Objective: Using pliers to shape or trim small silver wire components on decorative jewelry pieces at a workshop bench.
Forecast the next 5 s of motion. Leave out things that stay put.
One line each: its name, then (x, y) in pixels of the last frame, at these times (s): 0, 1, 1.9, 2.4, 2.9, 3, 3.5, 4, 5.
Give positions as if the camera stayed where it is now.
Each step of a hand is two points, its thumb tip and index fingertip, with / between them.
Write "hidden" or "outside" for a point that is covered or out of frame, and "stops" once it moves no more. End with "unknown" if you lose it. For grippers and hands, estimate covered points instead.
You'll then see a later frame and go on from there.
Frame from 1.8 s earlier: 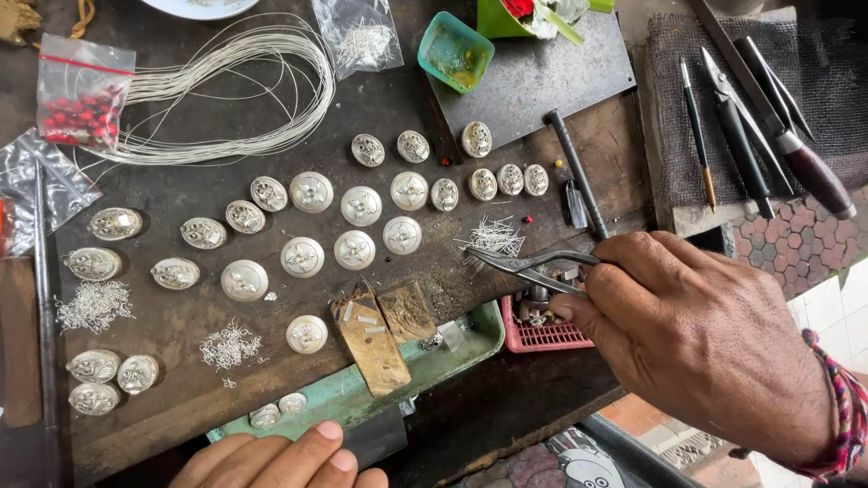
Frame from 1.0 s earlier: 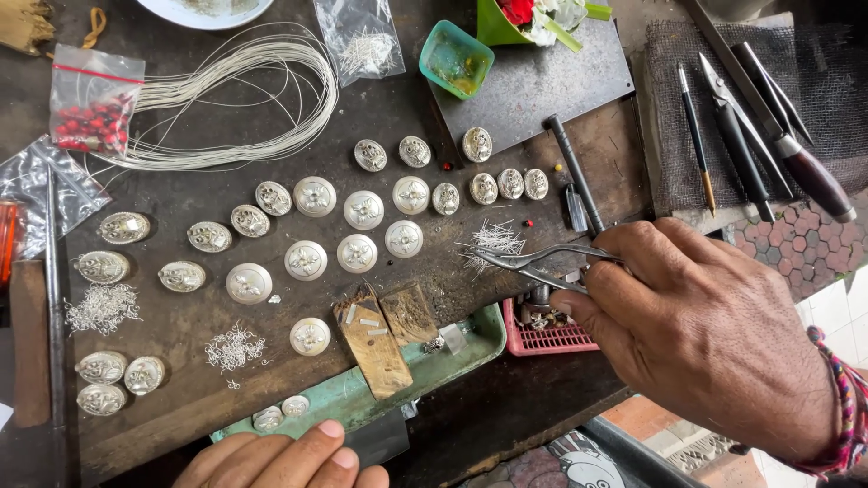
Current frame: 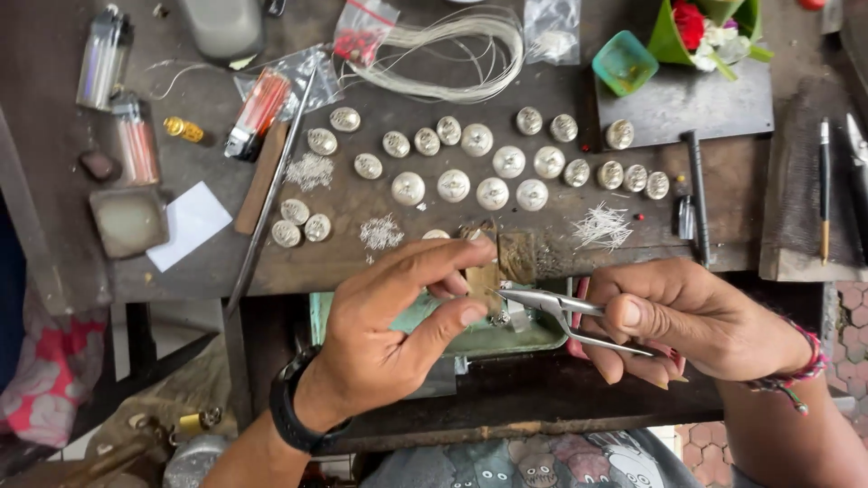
steel needle-nose pliers: (559, 306) (544, 312) (511, 335) (511, 337) (521, 336) (519, 331) (513, 324) (522, 331) (506, 324)
short silver wire piece: (502, 291) (479, 312) (471, 307) (473, 314) (475, 318) (474, 314) (471, 307) (479, 318) (465, 302)
left hand: (479, 305)/(478, 248) (459, 300)/(472, 291) (455, 306)/(468, 301) (453, 311)/(466, 305) (460, 321)/(464, 316) (458, 318)/(465, 313) (451, 311)/(463, 305) (459, 318)/(470, 315) (451, 309)/(459, 305)
right hand: (610, 310)/(597, 359) (583, 335)/(580, 358) (543, 339)/(556, 374) (540, 348)/(553, 375) (540, 356)/(548, 369) (538, 355)/(543, 355) (529, 349)/(540, 336) (555, 347)/(580, 375) (523, 350)/(540, 360)

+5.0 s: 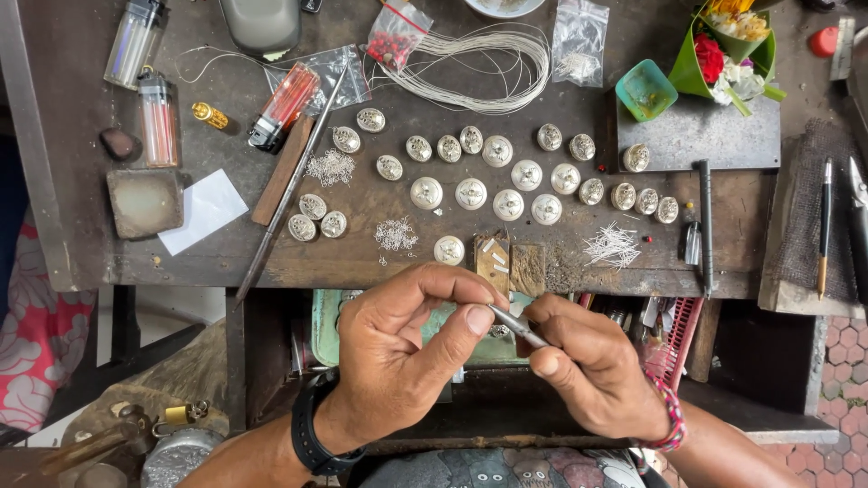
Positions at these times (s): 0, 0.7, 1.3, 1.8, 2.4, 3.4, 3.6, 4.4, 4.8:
steel needle-nose pliers: (523, 332) (532, 333) (533, 323) (537, 328) (563, 329) (536, 331) stops
short silver wire piece: (490, 306) (498, 310) (495, 302) (494, 308) (505, 316) (502, 308) stops
left hand: (482, 311)/(488, 309) (495, 313)/(503, 300) (495, 309)/(502, 300) (488, 306)/(497, 302) (505, 309)/(532, 307) (501, 313)/(511, 301) (498, 311)/(509, 300) (491, 300)/(509, 302) (491, 298)/(509, 300)
right hand: (542, 357)/(554, 370) (550, 359)/(554, 352) (534, 346)/(553, 325) (569, 354)/(541, 349) (597, 351)/(597, 355) (557, 356)/(565, 357) (553, 357)/(558, 356) stops

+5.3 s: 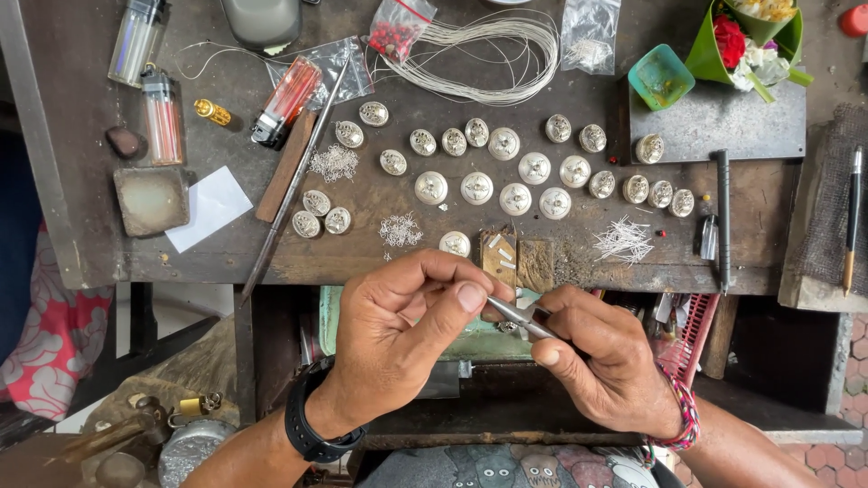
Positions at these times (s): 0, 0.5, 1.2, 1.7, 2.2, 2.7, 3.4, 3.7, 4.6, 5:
steel needle-nose pliers: (526, 323) (525, 330) (534, 337) (532, 338) (528, 338) (519, 340) (521, 342) (528, 329) (524, 319) (524, 319)
left hand: (477, 289)/(492, 291) (474, 289)/(491, 297) (471, 300)/(488, 280) (473, 295)/(483, 287) (473, 295)/(479, 295) (471, 299)/(476, 294) (469, 310)/(481, 288) (479, 294)/(492, 295) stops
right hand: (544, 350)/(551, 349) (554, 355)/(539, 391) (567, 352)/(591, 385) (566, 352)/(582, 392) (563, 357)/(586, 387) (548, 366)/(563, 395) (549, 365)/(559, 400) (550, 361)/(551, 369) (539, 346)/(546, 335) (541, 346)/(550, 341)

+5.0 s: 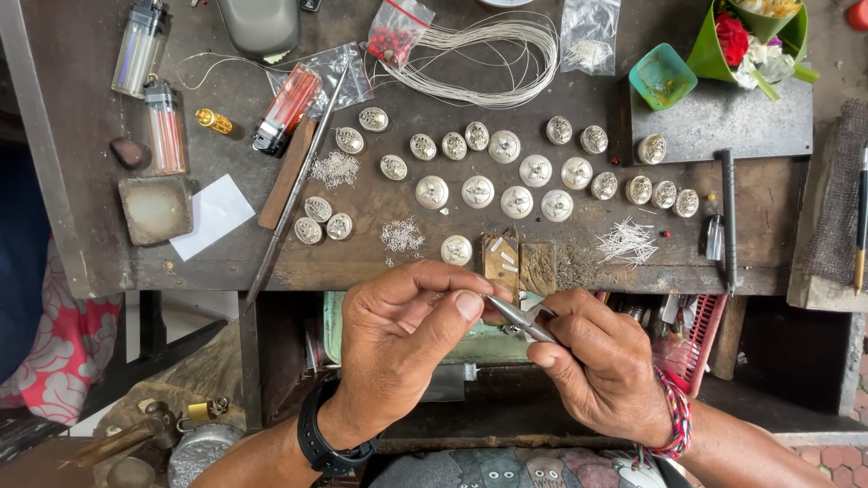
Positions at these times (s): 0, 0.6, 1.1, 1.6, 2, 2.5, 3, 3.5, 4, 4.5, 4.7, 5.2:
steel needle-nose pliers: (525, 323) (529, 323) (530, 323) (528, 322) (531, 326) (545, 337) (539, 330) (535, 326) (533, 321) (531, 320) (531, 321) (524, 322)
short silver wire piece: (484, 297) (488, 293) (487, 296) (488, 297) (488, 300) (500, 314) (492, 306) (490, 303) (488, 296) stops
left hand: (476, 300)/(490, 293) (479, 297)/(495, 292) (477, 299)/(488, 294) (480, 299)/(489, 297) (478, 304)/(493, 297) (494, 313)/(516, 305) (489, 306)/(505, 300) (485, 296)/(496, 292) (484, 293)/(496, 294) (482, 292)/(494, 297) (479, 292)/(493, 294) (475, 289)/(487, 299)
right hand: (541, 351)/(551, 345) (546, 348)/(555, 351) (550, 349)/(557, 359) (546, 350)/(552, 341) (554, 353)/(557, 357) (574, 366)/(583, 373) (561, 359)/(570, 359) (556, 356)/(562, 347) (558, 351)/(564, 343) (550, 349)/(556, 337) (552, 347)/(562, 349) (544, 349)/(553, 353)

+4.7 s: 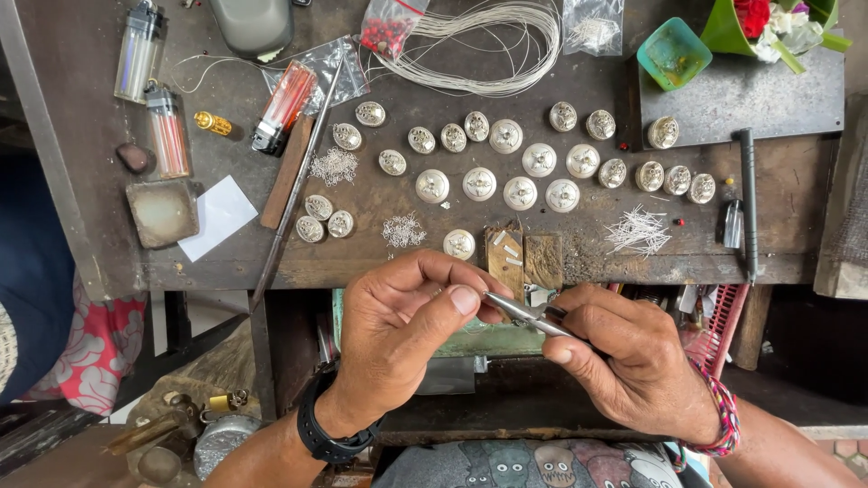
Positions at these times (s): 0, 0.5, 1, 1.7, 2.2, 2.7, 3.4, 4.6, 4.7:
steel needle-nose pliers: (533, 319) (526, 320) (521, 322) (556, 319) (633, 337) (805, 232) (706, 280) (686, 272) (668, 294)
short silver wire piece: (484, 294) (481, 295) (480, 295) (391, 246) hidden hidden hidden hidden hidden
short silver wire piece: hidden hidden hidden hidden hidden hidden hidden (615, 252) (596, 260)
left hand: (472, 294)/(489, 294) (469, 290)/(483, 299) (466, 290)/(480, 298) (377, 242)/(379, 247) (393, 254)/(400, 244) (587, 393)/(526, 391) (594, 358)/(545, 357) (582, 373)/(541, 366) (548, 364)/(537, 337)
right hand: (554, 346)/(565, 346) (545, 348)/(556, 351) (539, 351)/(555, 359) (570, 359)/(560, 348) (654, 395)/(648, 382) (822, 300)/(811, 296) (776, 272)/(813, 303) (731, 318)/(741, 305) (703, 337)/(712, 338)

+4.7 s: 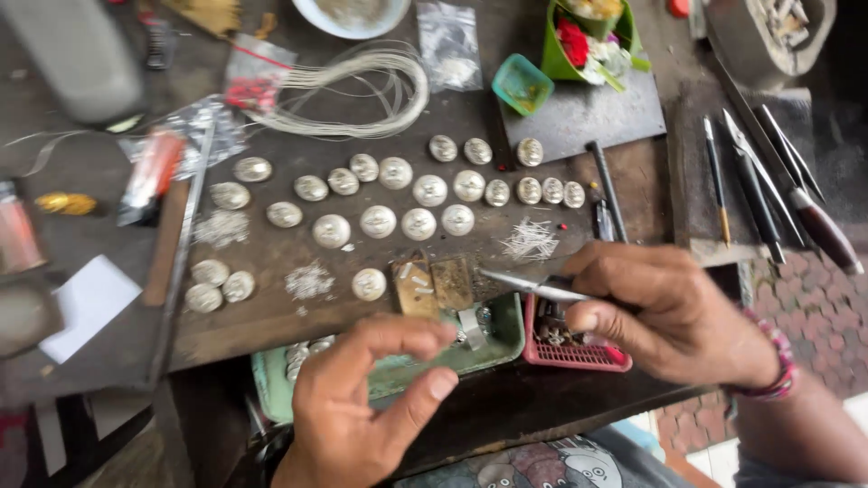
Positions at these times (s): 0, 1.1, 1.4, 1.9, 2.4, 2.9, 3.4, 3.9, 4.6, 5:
steel needle-nose pliers: (542, 290) (430, 340) (426, 345) (444, 340) (433, 381) (436, 379) (436, 382) (436, 370) (435, 377) (438, 380)
short silver wire piece: (480, 271) (370, 330) (371, 335) (367, 359) (385, 363) (387, 365) (388, 374) (386, 365) (385, 374) (389, 377)
left hand: (446, 378)/(434, 354) (349, 346)/(337, 320) (348, 356)/(339, 320) (356, 361)/(365, 346) (355, 380)/(374, 366) (356, 379)/(369, 368) (355, 390)/(368, 378) (355, 388)/(363, 375) (351, 394)/(368, 382) (360, 395)/(373, 381)
right hand: (573, 322)/(585, 322) (449, 372)/(467, 355) (440, 378)/(463, 359) (455, 380)/(463, 375) (461, 390)/(485, 412) (466, 384)/(487, 412) (463, 398)/(486, 416) (447, 401)/(460, 374) (463, 401)/(485, 422) (468, 401)/(504, 418)

